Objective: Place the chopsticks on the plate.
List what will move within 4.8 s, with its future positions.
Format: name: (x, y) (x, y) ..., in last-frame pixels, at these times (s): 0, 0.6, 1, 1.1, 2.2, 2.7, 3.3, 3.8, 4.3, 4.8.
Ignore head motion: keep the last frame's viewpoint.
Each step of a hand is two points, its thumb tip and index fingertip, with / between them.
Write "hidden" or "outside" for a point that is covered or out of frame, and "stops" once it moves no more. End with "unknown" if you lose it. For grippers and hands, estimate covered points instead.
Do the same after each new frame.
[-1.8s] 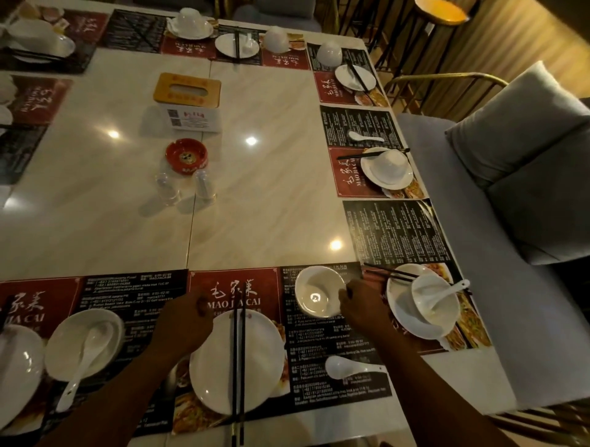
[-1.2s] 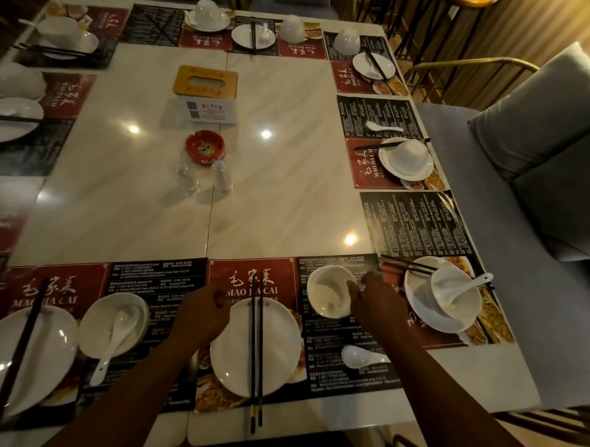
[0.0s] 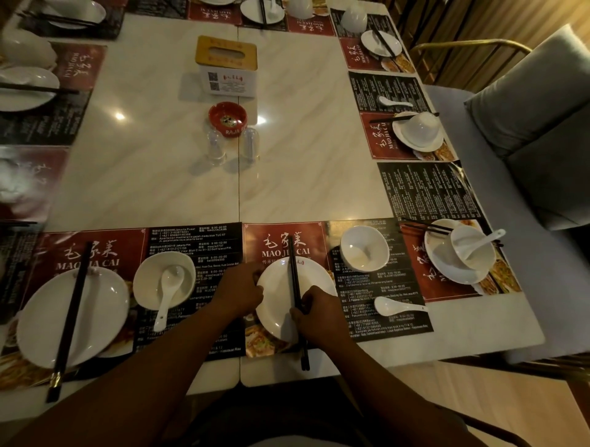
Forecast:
small white bowl: (364, 249) (364, 249) (364, 249) (364, 249) (364, 249) (369, 253) (374, 264) stops
white ceramic spoon: (396, 307) (396, 307) (396, 307) (396, 307) (396, 307) (396, 307) (396, 307) (396, 307) (392, 312) (387, 273)
left hand: (261, 289)/(271, 274) (258, 291)/(270, 274) (259, 289)/(268, 277) (258, 289)/(265, 279) (294, 250)/(298, 243) (346, 250)/(354, 243) (348, 272)/(362, 256) (343, 273)/(351, 252) (343, 273)/(347, 256) (339, 272)/(339, 254)
right hand: (292, 307)/(302, 298) (291, 308)/(302, 298) (313, 293)/(322, 290) (331, 293)/(337, 287) (385, 242)/(391, 233) (388, 252)/(382, 243) (391, 262)/(384, 252) (388, 260)/(382, 252) (407, 319)/(398, 298) (392, 291)/(390, 291)

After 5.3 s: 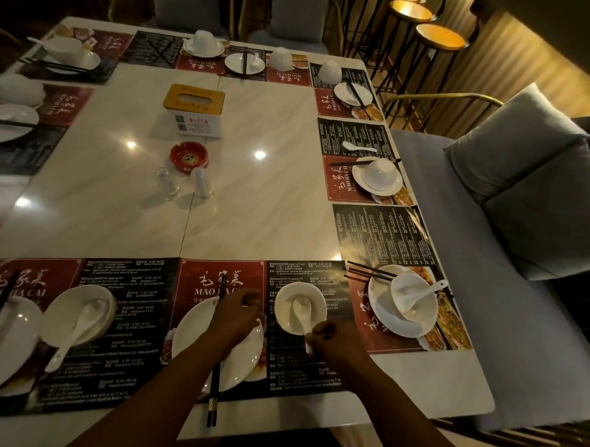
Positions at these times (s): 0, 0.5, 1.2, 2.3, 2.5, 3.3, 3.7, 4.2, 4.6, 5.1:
white ceramic spoon: (421, 294) (421, 294) (421, 294) (421, 294) (421, 294) (431, 298) (411, 245) (414, 254) (419, 245) (451, 239)
left hand: (255, 310)/(262, 292) (262, 308)/(270, 292) (274, 306)/(279, 294) (375, 286)/(370, 277) (380, 312)/(376, 300) (402, 319)/(390, 308) (382, 308)/(370, 301) (399, 311)/(391, 303) (413, 316)/(406, 308) (413, 312)/(404, 307)
right hand: (306, 339)/(312, 334) (327, 313)/(328, 316) (319, 323)/(320, 310) (424, 255)/(418, 255) (426, 267)/(421, 266) (443, 281)/(441, 286) (432, 248)/(429, 247) (424, 259)/(421, 260) (420, 255)/(414, 254) (448, 319)/(391, 281)

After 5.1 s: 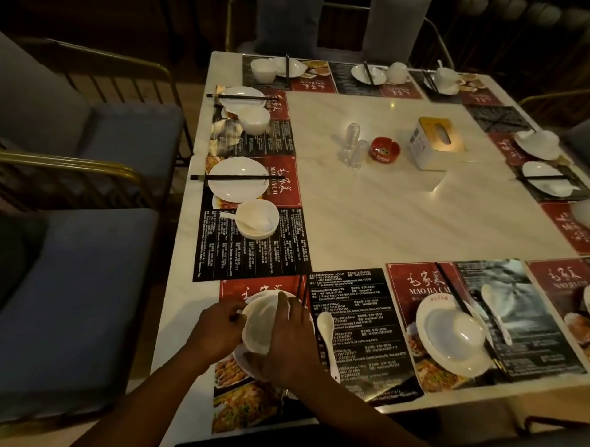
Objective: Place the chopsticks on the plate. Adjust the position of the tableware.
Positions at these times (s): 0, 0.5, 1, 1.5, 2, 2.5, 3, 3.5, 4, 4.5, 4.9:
small white bowl: (267, 323) (362, 285) (370, 273) (375, 276) stops
white plate with red lettering: (269, 339) (269, 339) (269, 339) (269, 339) (272, 335) (268, 346) (274, 363) (268, 355) (269, 360) (270, 359) (270, 363)
left hand: (249, 315)/(255, 305) (275, 295)/(280, 287) (264, 312)/(266, 304) (273, 323)/(274, 314) (249, 303)/(253, 290) (232, 330)/(239, 319) (236, 354)/(238, 341) (227, 347)/(229, 337) (228, 352)/(230, 341) stops
right hand: (238, 348)/(282, 291) (340, 304)/(381, 265) (356, 292)/(384, 256) (321, 334)/(315, 331) (308, 358)/(310, 355) (311, 347)/(310, 345) (318, 352)/(315, 353) (312, 351)/(305, 348) (312, 353)/(308, 351) stops

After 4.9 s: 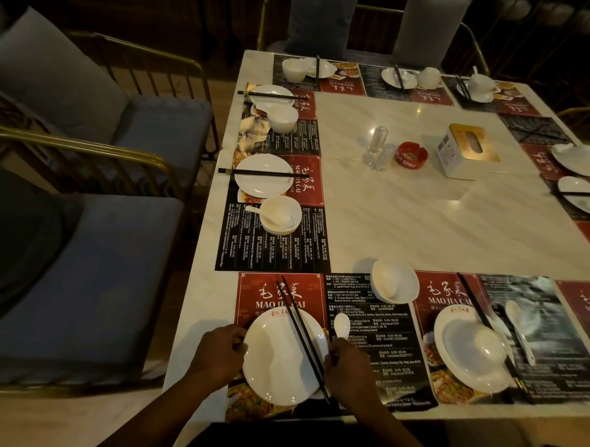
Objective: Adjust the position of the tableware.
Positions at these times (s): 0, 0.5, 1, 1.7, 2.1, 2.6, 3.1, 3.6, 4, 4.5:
black chopsticks pair: (306, 338) (306, 338) (302, 332) (291, 339) (295, 339) (286, 345) stops
left hand: (246, 342)/(249, 332) (246, 344)/(249, 333) (249, 330)/(251, 323) (258, 324)/(255, 314) (253, 325)/(253, 314) (252, 327)/(256, 314) stops
right hand: (328, 354)/(323, 351) (327, 355)/(324, 352) (300, 349)/(305, 338) (276, 356)/(290, 354) (307, 342)/(311, 333) (284, 352)/(292, 351) (276, 358)/(290, 347) stops

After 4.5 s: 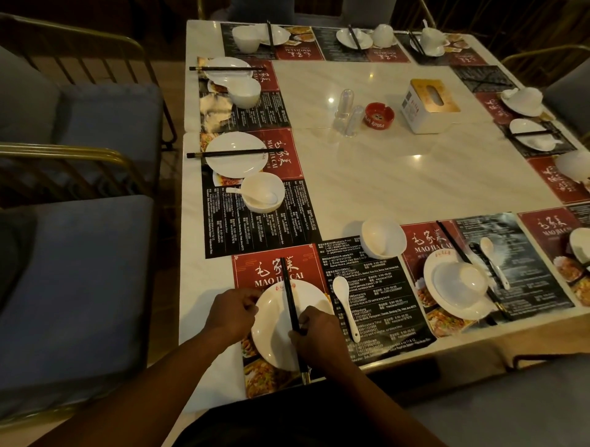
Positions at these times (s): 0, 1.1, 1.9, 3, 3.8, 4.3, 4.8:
white ceramic spoon: (346, 303) (346, 303) (346, 303) (346, 303) (365, 274) (380, 248) (352, 287)
black chopsticks pair: (294, 318) (295, 318) (294, 318) (276, 317) stops
left hand: (256, 306)/(260, 291) (261, 295)/(262, 289) (257, 297)/(255, 290) (332, 262)/(335, 263) (336, 255)/(339, 256) (347, 251)/(345, 241) (359, 239)/(356, 229)
right hand: (289, 329)/(300, 319) (300, 323)/(309, 317) (289, 335)/(299, 318) (378, 288)/(380, 294) (392, 276)/(397, 286) (404, 259)/(401, 259) (402, 242)/(404, 247)

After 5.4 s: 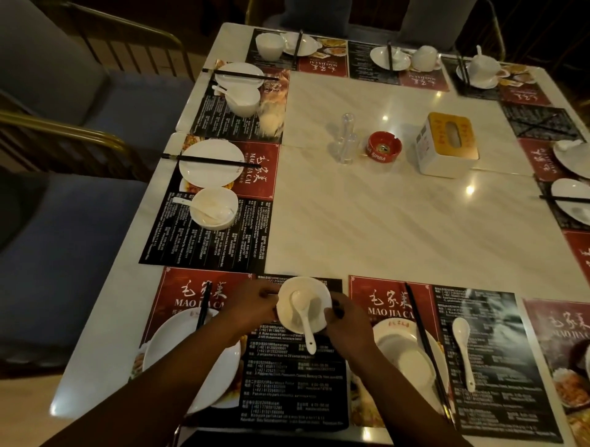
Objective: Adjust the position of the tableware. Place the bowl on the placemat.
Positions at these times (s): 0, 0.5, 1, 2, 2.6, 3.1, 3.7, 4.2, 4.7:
white ceramic spoon: (303, 316) (303, 316) (303, 316) (284, 344) stops
small white bowl: (304, 305) (277, 332) (279, 335) (280, 334) (279, 335) (282, 336) stops
left hand: (280, 300)/(289, 291) (245, 351)/(259, 323) (248, 351)/(261, 326) (251, 332)/(260, 312) (248, 333)/(260, 316) (252, 350)/(262, 320) (253, 348)/(263, 320) (286, 287)/(297, 282) (379, 327)/(387, 322)
right hand: (327, 309)/(322, 293) (305, 333)/(299, 315) (306, 336)/(302, 318) (273, 388)/(296, 369) (308, 336)/(309, 323) (309, 341)/(300, 327) (311, 339)/(306, 328) (390, 312)/(383, 307) (435, 378)/(422, 333)

